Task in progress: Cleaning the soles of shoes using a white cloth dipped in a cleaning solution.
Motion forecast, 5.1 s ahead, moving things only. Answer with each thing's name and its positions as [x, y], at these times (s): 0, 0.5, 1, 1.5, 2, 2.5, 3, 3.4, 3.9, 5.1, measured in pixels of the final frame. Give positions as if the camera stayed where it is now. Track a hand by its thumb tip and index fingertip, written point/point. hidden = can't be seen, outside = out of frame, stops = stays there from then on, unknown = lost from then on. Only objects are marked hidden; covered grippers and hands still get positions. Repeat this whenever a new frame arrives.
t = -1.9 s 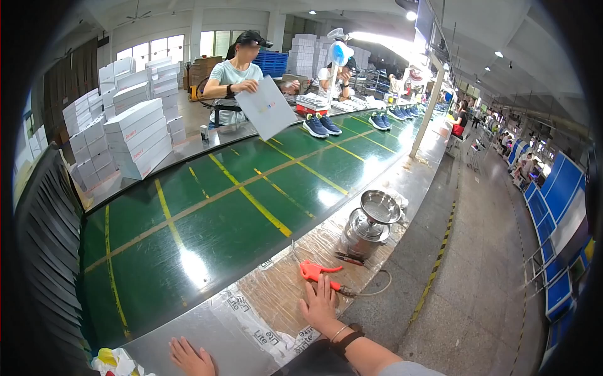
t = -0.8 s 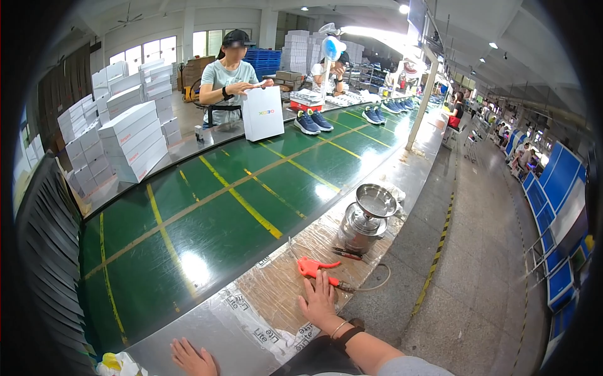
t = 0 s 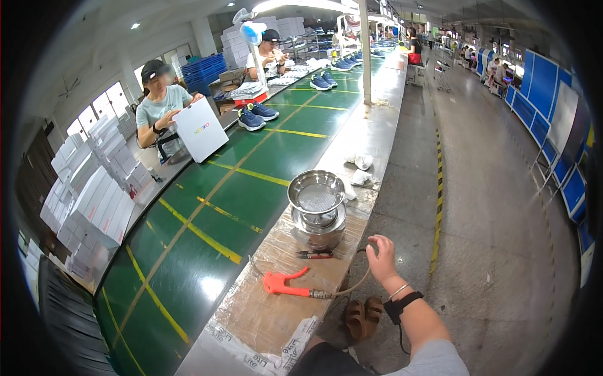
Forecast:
white cleaning cloth: [361, 162] [361, 162] [353, 156] [365, 144] [365, 152] [352, 152] [333, 173] [331, 166] [329, 173] [330, 175]
left hand: outside [300, 347]/[294, 328] [329, 343]/[326, 324] [329, 339]/[327, 319] [328, 324]/[327, 301] [321, 331]/[319, 311] [308, 342]/[302, 324] [314, 339]/[306, 322] [309, 339]/[302, 320] [310, 337]/[304, 318]
right hand: [368, 249]/[370, 241] [364, 198]/[367, 190] [358, 164]/[364, 151] [364, 150]/[363, 151] [377, 151]/[361, 152] [357, 167]/[350, 142] [345, 173]/[330, 168] [338, 173]/[338, 159] [341, 176]/[334, 170] [341, 174]/[334, 173]

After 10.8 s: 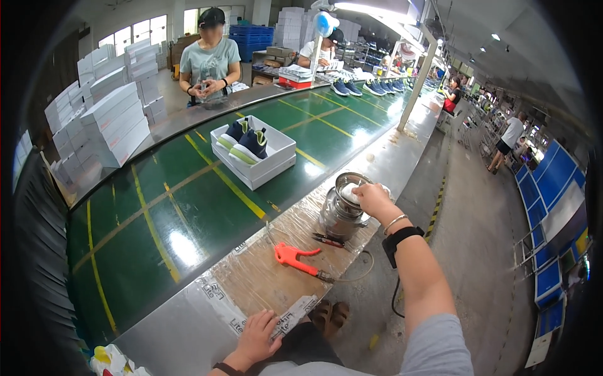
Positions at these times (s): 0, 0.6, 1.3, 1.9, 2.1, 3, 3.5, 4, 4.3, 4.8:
navy sneaker with white and green sole: [249, 149] [249, 149] [249, 149] [249, 149] [249, 149] [249, 149] [249, 149] [249, 149] [249, 149] [241, 134]
left hand: [280, 338]/[277, 319] [281, 337]/[279, 319] [281, 336]/[278, 318] [283, 336]/[280, 319] [280, 336]/[278, 317] [279, 336]/[279, 316] [281, 332]/[278, 313] [237, 253]/[237, 240] [228, 192]/[235, 174] [219, 180]/[217, 178]

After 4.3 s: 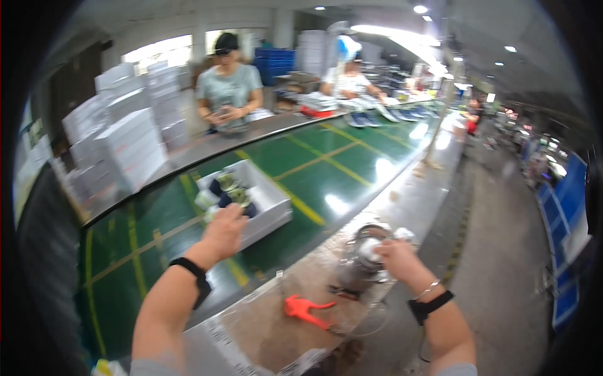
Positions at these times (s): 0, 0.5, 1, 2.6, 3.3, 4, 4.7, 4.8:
white cleaning cloth: [371, 249] [371, 251] [375, 244] [260, 322] [223, 348] [251, 306] [262, 307] [262, 303]
navy sneaker with white and green sole: [234, 207] [229, 207] [231, 259] [228, 357] [230, 357] [236, 355] stops
left hand: [238, 237]/[245, 219] [231, 221]/[229, 218] [204, 259]/[204, 265] [199, 356]/[215, 361] [203, 359]/[215, 364] [209, 355]/[222, 362] [209, 352]/[222, 359] [211, 350]/[225, 357]
right hand: [384, 255]/[375, 253] [385, 261]/[375, 256] [389, 247]/[380, 243] [271, 335]/[260, 324] [243, 364]/[225, 353] [263, 314]/[255, 303] [275, 315]/[267, 304] [273, 310]/[265, 299]

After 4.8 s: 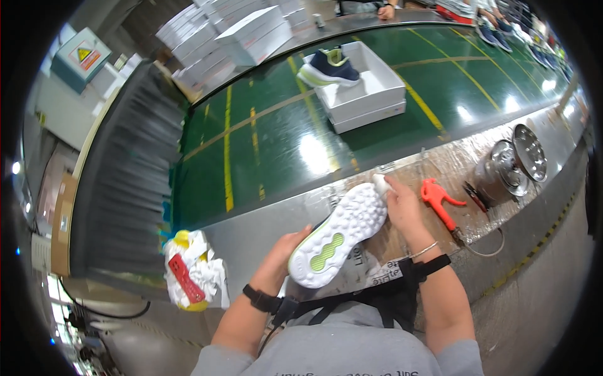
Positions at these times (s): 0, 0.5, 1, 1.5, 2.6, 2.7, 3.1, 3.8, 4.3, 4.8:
white cleaning cloth: [381, 184] [309, 261] [301, 258] [323, 168] [398, 189] [405, 190] [410, 193] [400, 194] [429, 222] [390, 231]
navy sneaker with white and green sole: [337, 235] [320, 215] [308, 210] [301, 248] [295, 39] [307, 47] [318, 100] stops
navy sneaker with white and green sole: [329, 70] [329, 70] [329, 70] [329, 70] [329, 70] [327, 74] [322, 86] [281, 62] [320, 153] [332, 241]
left hand: [307, 226]/[318, 238] [297, 204]/[314, 212] [288, 206]/[311, 207] [285, 231]/[302, 230] [294, 100]/[287, 87] [311, 95]/[308, 85] [314, 76]/[312, 77] [266, 62]/[264, 56] [267, 161]/[277, 165] [301, 239]/[316, 245]
right hand: [390, 195]/[385, 181] [333, 287]/[310, 276] [323, 283]/[299, 274] [344, 197]/[327, 171] [410, 206]/[405, 189] [416, 208]/[412, 190] [418, 208]/[416, 194] [409, 215]/[408, 195] [435, 236]/[438, 214] [405, 250]/[407, 228]

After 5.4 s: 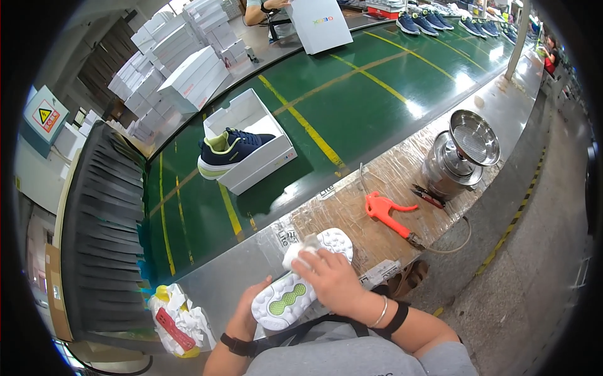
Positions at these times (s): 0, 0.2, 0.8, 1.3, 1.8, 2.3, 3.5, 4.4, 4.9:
white cleaning cloth: [299, 253] [337, 221] [310, 241] [340, 223] [318, 235] [304, 248] [304, 254] [285, 256] [350, 289]
navy sneaker with white and green sole: [301, 280] [305, 280] [302, 282] [306, 278] [304, 279] [304, 279] [304, 278] [308, 271] [313, 265]
left hand: [268, 277]/[279, 284] [271, 278]/[283, 285] [270, 279]/[282, 286] [271, 278]/[283, 284] [273, 277]/[284, 283] [272, 277]/[283, 283] [269, 279]/[283, 283] [278, 267]/[289, 271] [278, 263]/[291, 267]
right hand: [316, 274]/[300, 259] [345, 235]/[337, 221] [327, 261]/[312, 246] [350, 240]/[341, 225] [332, 258]/[321, 246] [321, 269]/[307, 255] [325, 268]/[308, 259] [311, 270]/[289, 259] [372, 298]/[353, 292]

